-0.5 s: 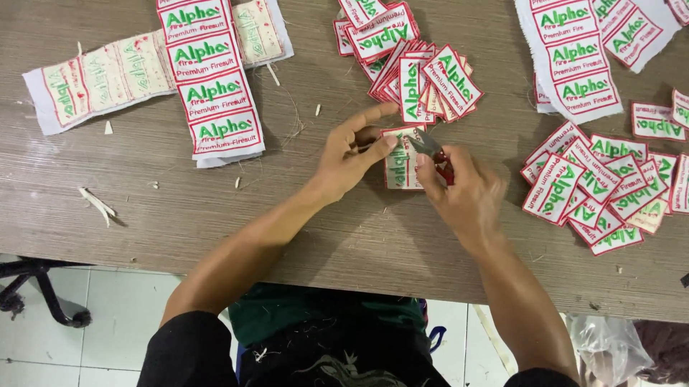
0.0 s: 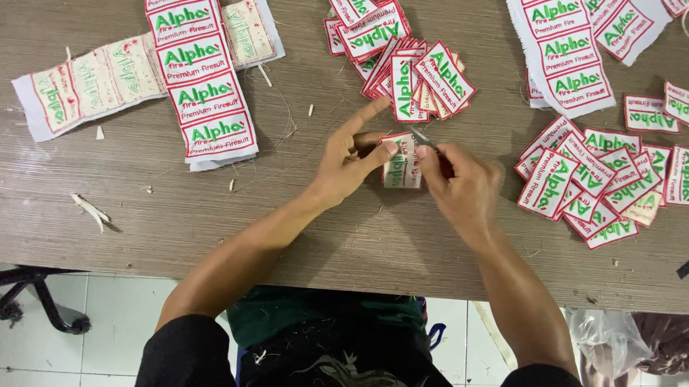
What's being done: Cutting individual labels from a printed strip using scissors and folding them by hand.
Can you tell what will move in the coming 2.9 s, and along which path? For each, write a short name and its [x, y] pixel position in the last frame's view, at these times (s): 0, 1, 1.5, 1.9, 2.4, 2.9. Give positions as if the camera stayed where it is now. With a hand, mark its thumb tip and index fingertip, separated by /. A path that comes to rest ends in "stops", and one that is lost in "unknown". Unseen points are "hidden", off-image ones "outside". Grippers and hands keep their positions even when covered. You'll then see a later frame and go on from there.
left hand: [397, 147]/[390, 96] [389, 143]/[380, 100] [393, 137]/[380, 94] [390, 143]/[378, 102] [390, 146]/[381, 109] [390, 143]/[383, 103]

